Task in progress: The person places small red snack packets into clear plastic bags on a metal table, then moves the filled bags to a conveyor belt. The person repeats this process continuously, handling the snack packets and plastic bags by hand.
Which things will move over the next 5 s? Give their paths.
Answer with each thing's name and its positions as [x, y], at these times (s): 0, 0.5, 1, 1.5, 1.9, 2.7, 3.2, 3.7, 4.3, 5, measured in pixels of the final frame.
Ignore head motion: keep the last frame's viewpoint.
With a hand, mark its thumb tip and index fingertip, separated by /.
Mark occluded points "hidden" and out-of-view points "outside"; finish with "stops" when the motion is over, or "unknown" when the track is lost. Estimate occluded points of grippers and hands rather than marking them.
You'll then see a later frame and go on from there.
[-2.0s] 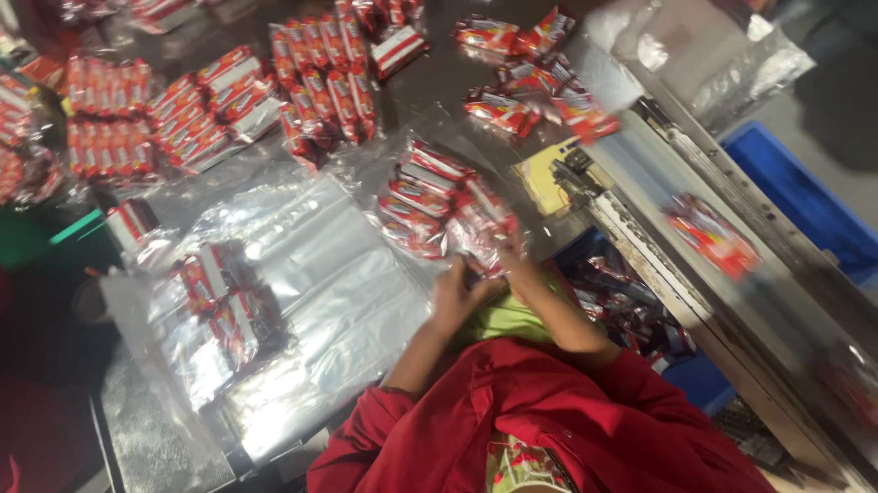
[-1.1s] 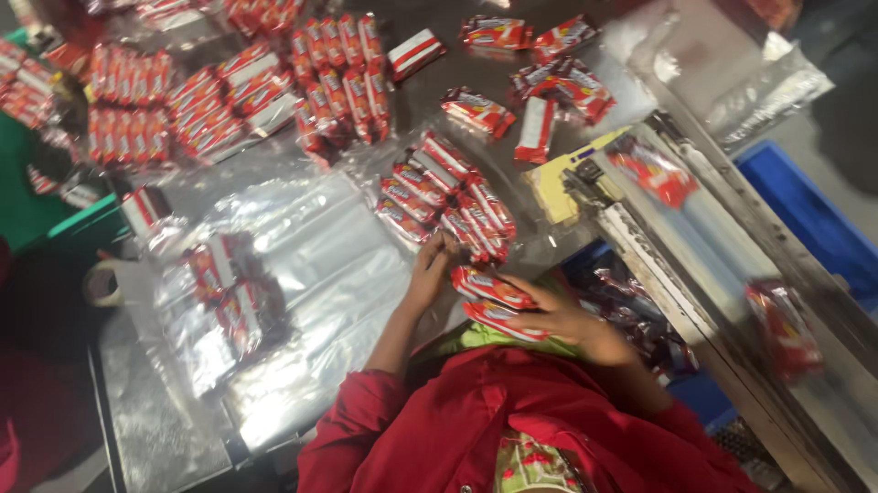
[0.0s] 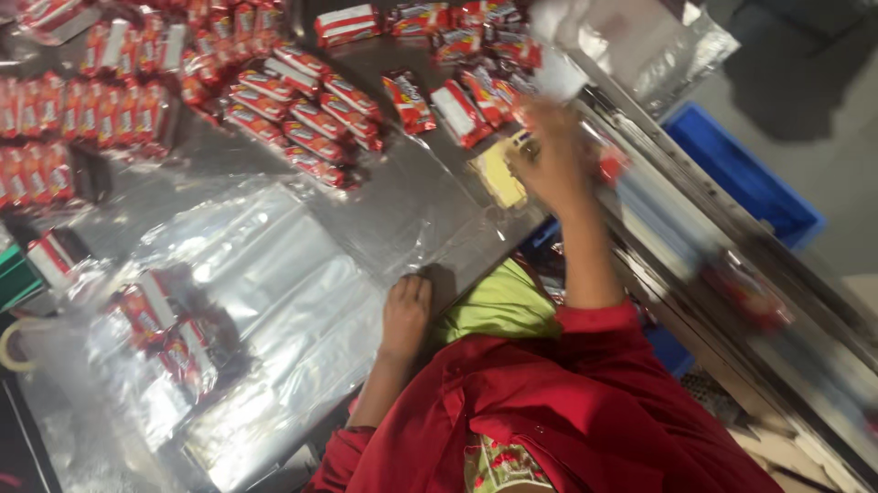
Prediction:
clear plastic bag: [398, 219] [396, 225] [382, 234] [407, 227] [395, 235] [411, 218] [406, 223] [393, 227] [393, 230] [415, 226]
bunch of red snack packets: [593, 148] [598, 145] [473, 247] [432, 227] [401, 235] [415, 212] [405, 199] [393, 207] [389, 207] [390, 196]
bunch of red snack packets: hidden hidden hidden hidden hidden [478, 307] [398, 255] [362, 246] [357, 245] [378, 240]
bunch of red snack packets: hidden hidden hidden hidden hidden hidden hidden [644, 216] [679, 184] [451, 234]
left hand: [426, 297]/[428, 281] [429, 291]/[424, 281] [445, 272]/[444, 260] [409, 280]/[407, 261] [419, 286]/[404, 278] [405, 265]/[412, 272] [427, 292]/[423, 289] [424, 271]/[419, 266] [422, 279]/[415, 278] [472, 293]/[461, 286]
right hand: [501, 151]/[514, 104] [590, 175]/[617, 119] [480, 279]/[497, 214] [446, 262]/[445, 238] [438, 286]/[439, 255] [500, 318]/[476, 267] [432, 296]/[452, 244] [546, 219]/[553, 188] [648, 220]/[679, 153] [448, 263]/[467, 227]

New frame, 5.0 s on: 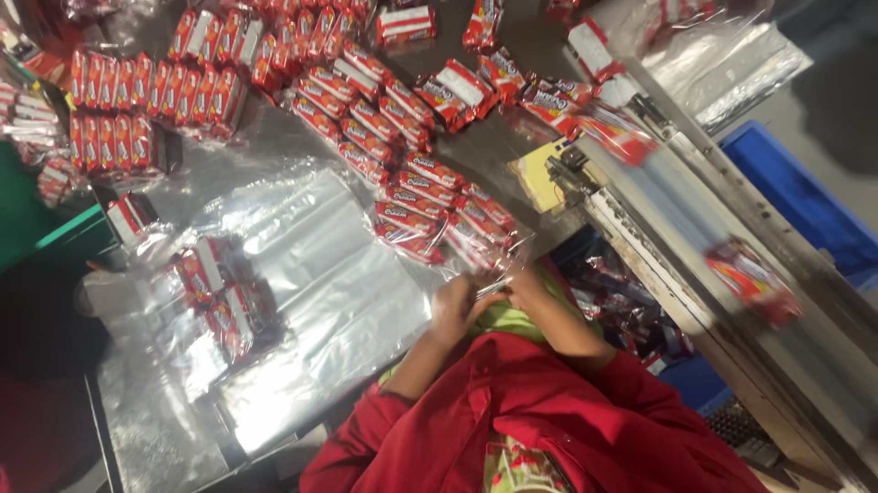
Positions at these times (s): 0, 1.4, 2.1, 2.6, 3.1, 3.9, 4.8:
clear plastic bag: [446, 219] [420, 208] [311, 147] stops
clear plastic bag: hidden hidden [372, 277] [401, 275] [413, 264] [398, 261] [432, 230]
bunch of red snack packets: [424, 188] [395, 174] [268, 146] stops
bunch of red snack packets: [409, 230] [380, 218] [285, 182] stops
bunch of red snack packets: [480, 230] [458, 207] [334, 119] stops
bunch of red snack packets: hidden hidden hidden [638, 155] [732, 183] [437, 258] [426, 227]
left hand: [497, 289]/[486, 281] [465, 289]/[461, 275] [364, 344]/[357, 329] [388, 292]/[376, 303] [399, 289]/[393, 286] [405, 254]/[411, 249] [451, 291]/[434, 282]
right hand: [475, 258]/[497, 225] [475, 240]/[477, 221] [403, 141]/[408, 117] [646, 192]/[667, 154] [691, 214]/[726, 164] [456, 299]/[442, 262] [568, 200]/[578, 158]

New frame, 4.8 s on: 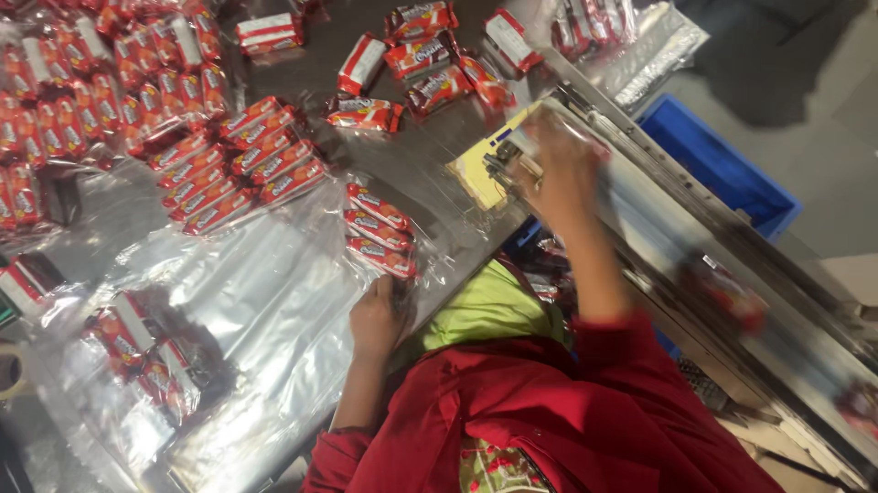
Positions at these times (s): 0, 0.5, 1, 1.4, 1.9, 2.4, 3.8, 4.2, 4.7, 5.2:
clear plastic bag: [384, 236] [384, 235] [378, 230] [366, 238] [365, 235] [368, 231] [376, 218] [358, 224] [323, 211] [289, 170]
bunch of red snack packets: [379, 233] [374, 226] [345, 242] [336, 245] [338, 242] [340, 238] [338, 222] [318, 232] [278, 211] [241, 163]
bunch of red snack packets: [576, 144] [541, 198] [349, 185] [359, 201] [362, 198] [364, 195] [366, 180] [343, 187] [295, 167] [276, 131]
bunch of red snack packets: hidden hidden [496, 102] [504, 105] [560, 110] [530, 100] [411, 238] [402, 239] [364, 206] [332, 167]
bunch of red snack packets: hidden hidden hidden hidden hidden hidden [646, 195] [457, 320] [350, 255] [292, 203]
left hand: [410, 295]/[391, 288] [398, 278]/[391, 276] [425, 303]/[423, 295] [406, 295]/[401, 279] [408, 291]/[402, 274] [408, 288]/[404, 275] [417, 285]/[393, 280] [382, 272]/[380, 282] [375, 291]/[368, 286] [400, 308]/[391, 280]
right hand: [515, 195]/[520, 153] [547, 242]/[547, 180] [393, 287]/[385, 262] [518, 127]/[510, 82] [548, 132]/[558, 81] [533, 153]/[558, 81] [631, 228]/[646, 180] [489, 333]/[465, 294] [402, 264]/[414, 243] [351, 176]/[350, 171]

